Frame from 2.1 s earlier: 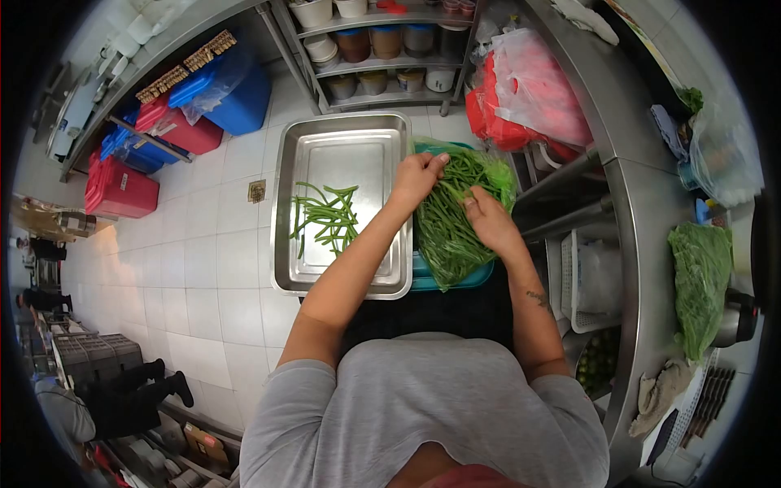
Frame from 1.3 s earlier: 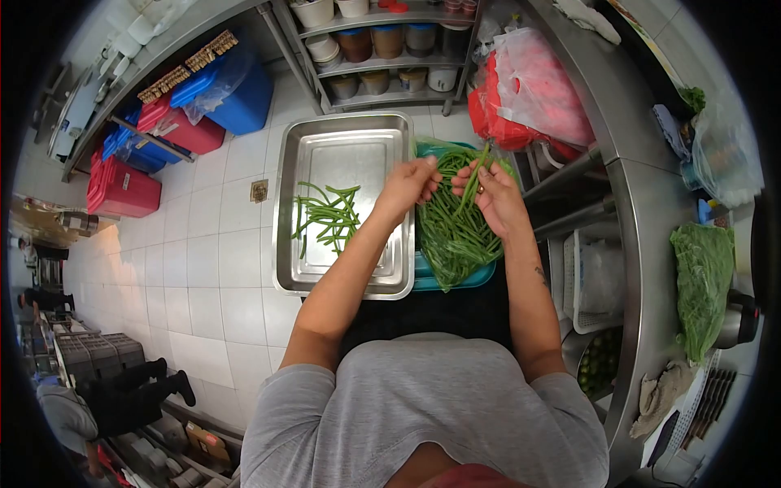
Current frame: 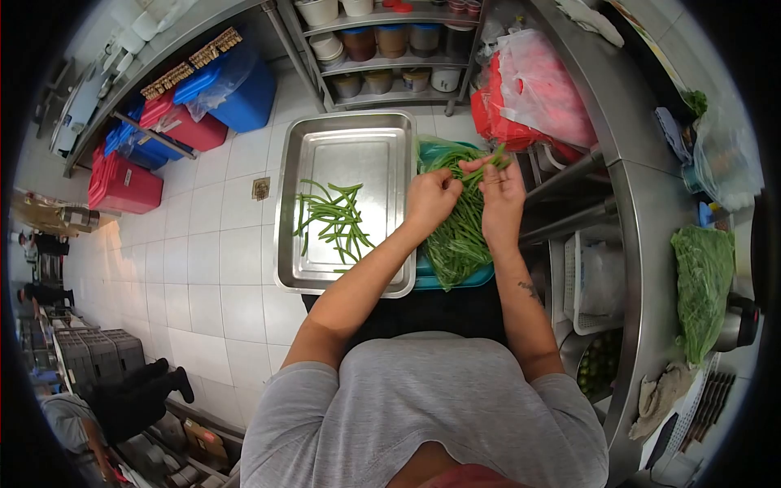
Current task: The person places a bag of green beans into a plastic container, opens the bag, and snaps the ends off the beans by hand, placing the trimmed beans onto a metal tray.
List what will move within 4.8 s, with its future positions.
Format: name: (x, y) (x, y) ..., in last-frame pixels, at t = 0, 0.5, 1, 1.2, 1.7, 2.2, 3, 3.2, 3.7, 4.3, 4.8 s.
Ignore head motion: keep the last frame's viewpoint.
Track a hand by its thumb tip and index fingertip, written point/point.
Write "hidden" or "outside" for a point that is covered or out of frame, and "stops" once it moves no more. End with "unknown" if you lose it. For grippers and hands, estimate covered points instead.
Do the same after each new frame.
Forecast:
small bunch of green beans: (483, 167) (486, 152) (328, 177) (328, 177) (328, 177) (328, 177) hidden hidden hidden hidden hidden
handful of green beans: hidden hidden hidden hidden hidden (486, 210) (470, 162) (466, 169) (470, 169) (474, 171) (475, 180)
left hand: (454, 180)/(450, 185) (454, 190)/(447, 193) (459, 214)/(471, 197) (457, 230)/(471, 215) (459, 248)/(474, 234) (459, 232)/(470, 221) (473, 164)/(479, 162) (467, 161)/(465, 155) (462, 164)/(465, 154) (460, 167)/(457, 161) (459, 178)/(450, 175)
right hand: (490, 163)/(483, 161) (478, 155)/(474, 148) (433, 178)/(435, 156) (496, 179)/(495, 170) (496, 211)/(496, 205) (500, 202)/(497, 196) (464, 169)/(467, 144) (459, 178)/(449, 164) (461, 180)/(451, 174) (469, 180)/(470, 180) (477, 187)/(472, 192)

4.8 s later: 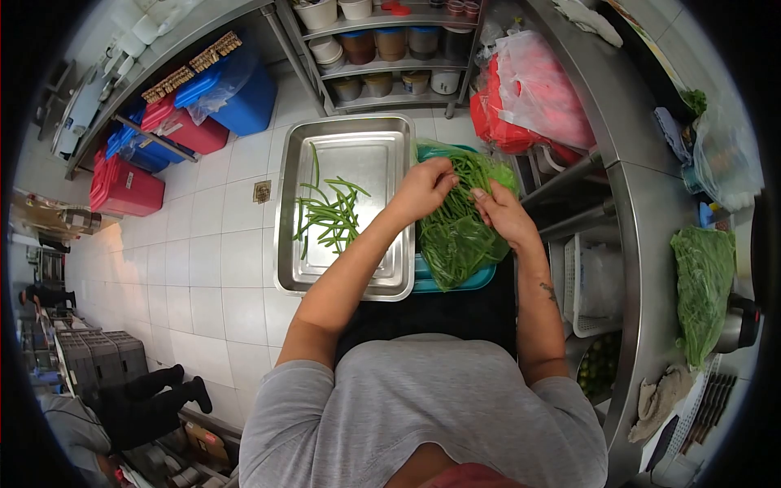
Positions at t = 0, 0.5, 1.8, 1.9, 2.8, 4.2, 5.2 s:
handful of green beans: (472, 183) (471, 186) (481, 180) (486, 178) (495, 179) (398, 158) (376, 201)
left hand: (456, 181)/(447, 178) (465, 163)/(457, 160) (441, 173)/(434, 178) (445, 180)/(442, 189) (468, 200)/(463, 201) (467, 211)/(470, 192) (367, 196)/(377, 189)
right hand: (475, 191)/(470, 195) (474, 199)/(479, 189) (487, 168)/(476, 167) (498, 163)/(486, 162) (513, 164)/(499, 159) (386, 173)/(393, 154) (444, 259)/(439, 255)

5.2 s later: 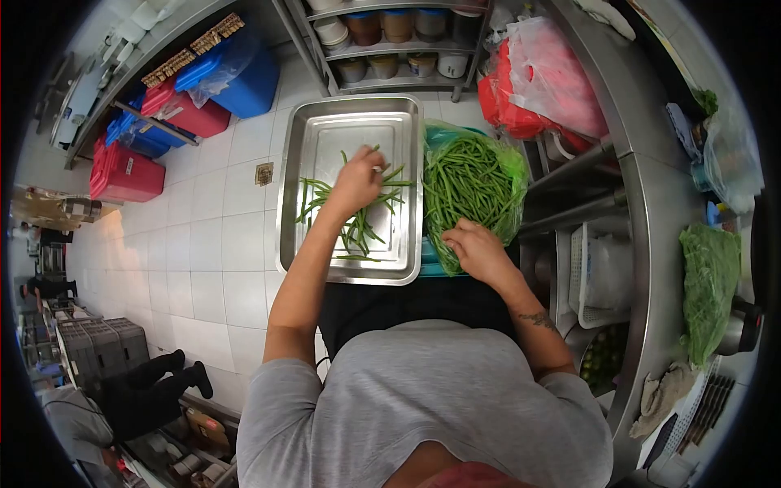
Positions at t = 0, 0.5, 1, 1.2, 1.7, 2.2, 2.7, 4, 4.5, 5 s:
bunch of green beans: hidden hidden (465, 154) (476, 162) (483, 148) (452, 165) (463, 157) (466, 177) (454, 172) (440, 153)
left hand: (374, 176)/(384, 169) (443, 212)/(459, 205) (465, 160)/(469, 148) (463, 165)/(467, 151) (461, 178)/(454, 159) (436, 159)/(432, 161) (456, 156)/(443, 163) (467, 175)/(462, 183) (453, 159)/(450, 172) (433, 131)/(425, 135)
right hand: (452, 244)/(447, 239) (466, 229)/(475, 220) (518, 192)/(514, 185) (490, 188)/(488, 178) (486, 125)/(477, 127) (446, 168)/(443, 169) (456, 167)/(459, 164) (466, 181)/(456, 162) (452, 174)/(445, 159) (441, 160)/(443, 146)

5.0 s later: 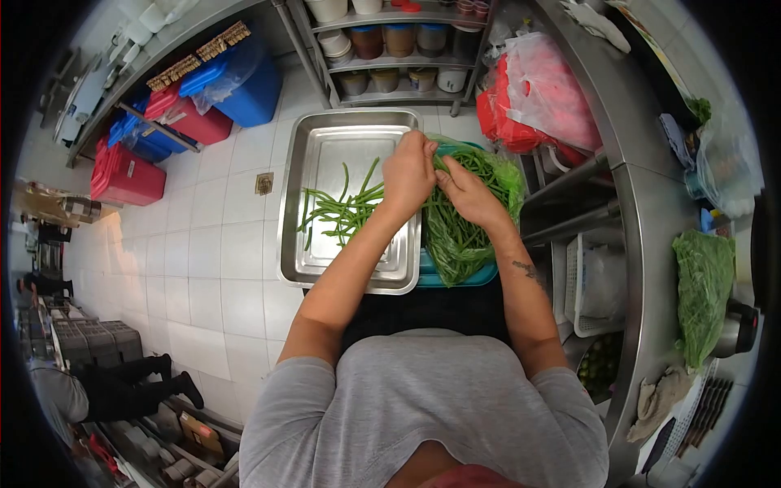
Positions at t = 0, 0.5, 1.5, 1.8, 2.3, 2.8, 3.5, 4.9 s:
bunch of green beans: (439, 166) (439, 183) (475, 153) (472, 172) (478, 171) (469, 166) (475, 185) (481, 166)
left hand: (433, 145)/(425, 149) (387, 130)/(387, 138) (448, 169)/(443, 169) (446, 171)/(443, 175) (462, 181)/(462, 175) (458, 193)/(458, 191) (398, 128)/(393, 143) (470, 184)/(468, 167)
right hand: (440, 173)/(442, 160) (437, 184)/(439, 179) (476, 138)/(468, 141) (474, 159)/(468, 162) (479, 165)/(474, 167) (466, 153)/(461, 158) (482, 160)/(474, 168) (480, 157)/(475, 158)

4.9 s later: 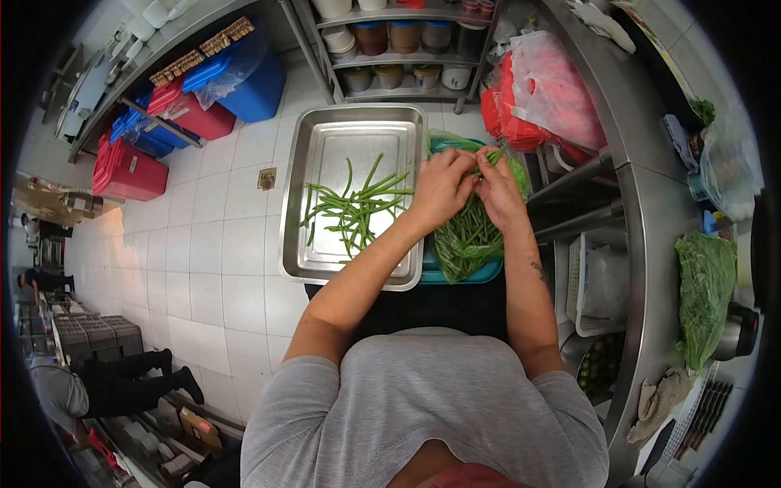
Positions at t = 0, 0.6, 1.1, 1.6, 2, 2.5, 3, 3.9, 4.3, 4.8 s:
bunch of green beans: (486, 163) (502, 166) (494, 174) (497, 177) (499, 177) (514, 167) (377, 190) hidden hidden hidden
few green beans: hidden hidden hidden hidden hidden hidden hidden (508, 175) (488, 171) (457, 172)
left hand: (474, 181)/(472, 164) (452, 190)/(453, 183) (449, 169)/(448, 182) (469, 190)/(460, 190) (482, 184)/(469, 185) (469, 221)/(464, 216) (433, 259)/(434, 255) (427, 156)/(423, 154) (396, 173)/(391, 168) (447, 173)/(447, 168)
right hand: (485, 154)/(480, 155) (516, 145)/(508, 145) (514, 160)/(506, 158) (511, 164)/(508, 162) (509, 163)/(504, 162) (518, 153)/(514, 151) (412, 154)/(419, 132) (500, 167)/(496, 167) (480, 172)/(475, 170) (459, 173)/(455, 164)

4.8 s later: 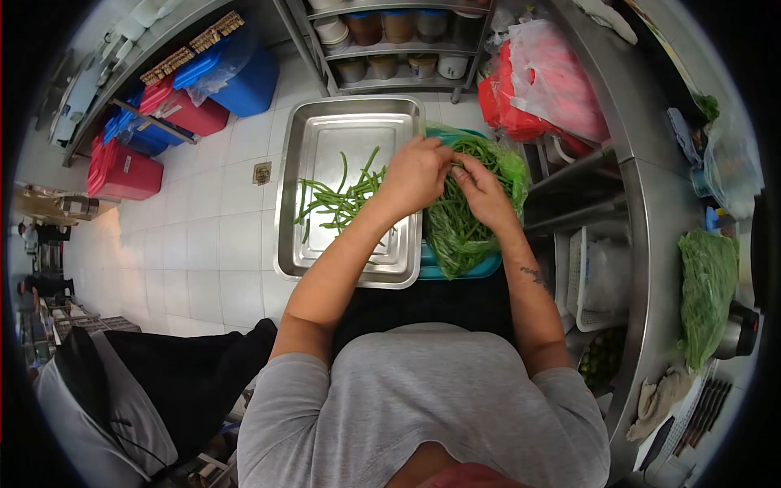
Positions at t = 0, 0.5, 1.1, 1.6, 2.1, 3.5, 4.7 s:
few green beans: (455, 166) (481, 185) (494, 179) (507, 176) (483, 172) (378, 192) hidden
single green bean: hidden hidden hidden hidden hidden (439, 204) (469, 168)
left hand: (444, 168)/(445, 163) (453, 147)/(450, 155) (477, 205)/(470, 213) (481, 193)/(481, 201) (481, 166)/(477, 161) (384, 181)/(386, 175) (459, 177)/(449, 183)
right hand: (458, 167)/(453, 157) (492, 161)/(479, 169) (515, 155)/(505, 155) (528, 153)/(514, 154) (482, 175)/(473, 185) (463, 199)/(457, 193) (485, 177)/(485, 165)

